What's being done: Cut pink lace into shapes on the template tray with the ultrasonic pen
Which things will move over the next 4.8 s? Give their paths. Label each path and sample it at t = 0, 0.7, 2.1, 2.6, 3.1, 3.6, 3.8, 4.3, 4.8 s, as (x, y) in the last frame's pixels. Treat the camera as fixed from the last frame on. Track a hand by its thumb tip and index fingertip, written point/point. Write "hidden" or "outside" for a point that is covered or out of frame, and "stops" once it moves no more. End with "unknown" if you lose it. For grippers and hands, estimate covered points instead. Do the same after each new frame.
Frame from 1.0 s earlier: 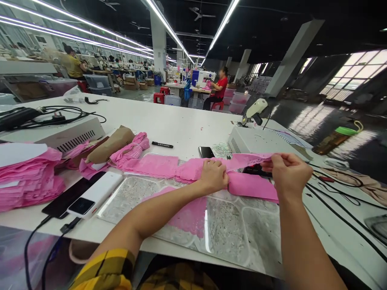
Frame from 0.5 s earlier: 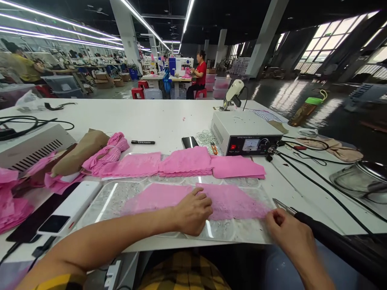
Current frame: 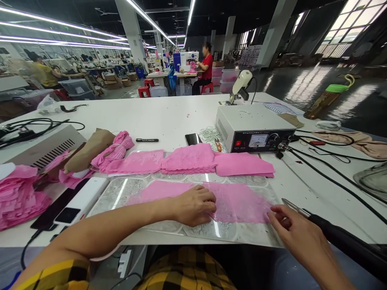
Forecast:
plain pink fabric panel: hidden hidden (244, 171) (237, 204) (238, 204) (233, 199) (232, 201) (235, 207) (235, 207)
left hand: (211, 218)/(211, 214) (215, 188)/(215, 191) (219, 179)/(216, 182) (215, 214)/(211, 217) (225, 222)/(221, 218) (269, 226)/(261, 215) (262, 215)/(261, 216) (256, 210)/(258, 219) (257, 209)/(260, 215)
right hand: (267, 214)/(271, 213) (269, 209)/(270, 210) (253, 183)/(248, 179) (265, 212)/(256, 206) (276, 214)/(267, 205) (277, 214)/(272, 204) (277, 213)/(271, 204) (283, 217)/(275, 206) (277, 211)/(272, 204)

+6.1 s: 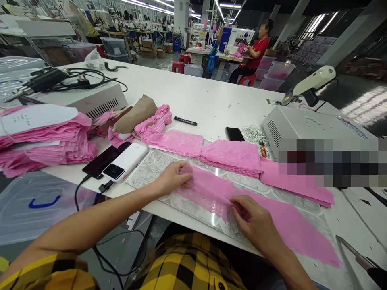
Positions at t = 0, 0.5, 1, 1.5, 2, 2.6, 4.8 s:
plain pink fabric panel: (207, 184) (207, 192) (207, 189) (198, 177) stops
left hand: (196, 176)/(192, 173) (182, 179)/(187, 172) (187, 187)/(194, 176) (242, 227)/(253, 219) (246, 221)/(263, 218) (255, 220)/(269, 220) (296, 245)/(310, 242)
right hand: (233, 206)/(230, 205) (239, 190)/(238, 192) (232, 192)/(229, 192) (324, 242)/(320, 233) (349, 268)/(339, 247) (352, 269)/(340, 249) unknown

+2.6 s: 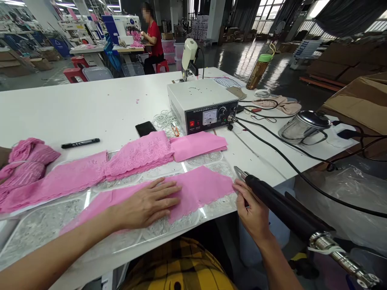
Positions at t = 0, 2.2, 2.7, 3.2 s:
black ultrasonic cutting pen: (281, 207) hidden hidden (308, 199)
left hand: (170, 213)/(184, 202) (208, 205)/(219, 193) stops

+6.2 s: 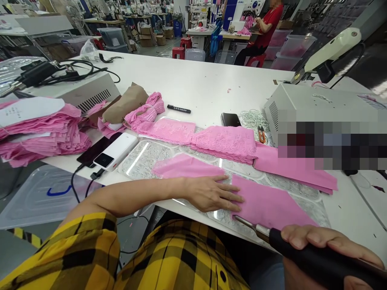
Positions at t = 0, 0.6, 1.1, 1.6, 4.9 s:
left hand: (224, 209)/(238, 212) (211, 190)/(221, 189) (196, 194)/(209, 193) (194, 196)/(206, 194) (148, 171)/(154, 177)

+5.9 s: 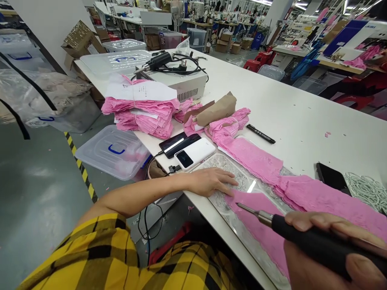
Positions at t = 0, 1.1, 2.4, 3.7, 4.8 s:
black ultrasonic cutting pen: (327, 247) (302, 229) (322, 230) outside outside
left hand: (214, 186)/(231, 198) (217, 188)/(233, 198) (215, 184)/(229, 196) (313, 288)/(322, 259) outside/(323, 275)
right hand: (348, 254)/(331, 231) (304, 233)/(298, 214) (304, 213)/(304, 203) outside outside

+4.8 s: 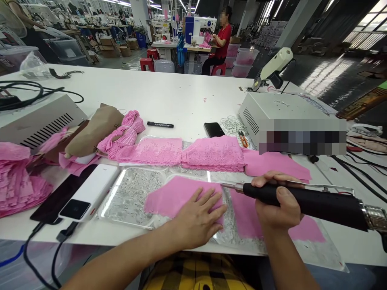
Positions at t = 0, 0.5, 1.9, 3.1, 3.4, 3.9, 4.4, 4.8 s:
black ultrasonic cutting pen: (299, 201) (297, 202) (218, 173) (204, 179) (200, 179) (190, 183) (175, 190) (182, 186)
left hand: (223, 228)/(226, 208) (225, 228)/(226, 208) (155, 219)/(158, 207) (146, 225)/(151, 212) (146, 226)/(150, 213) (144, 229)/(148, 216) (141, 231)/(148, 217) (140, 230)/(146, 217)
right hand: (278, 191)/(277, 181) (277, 193)/(277, 183) (202, 166)/(202, 162) (190, 172)/(192, 169) (188, 174)/(190, 169) (179, 178)/(181, 174) (163, 184)/(165, 180) (173, 181)/(174, 175)

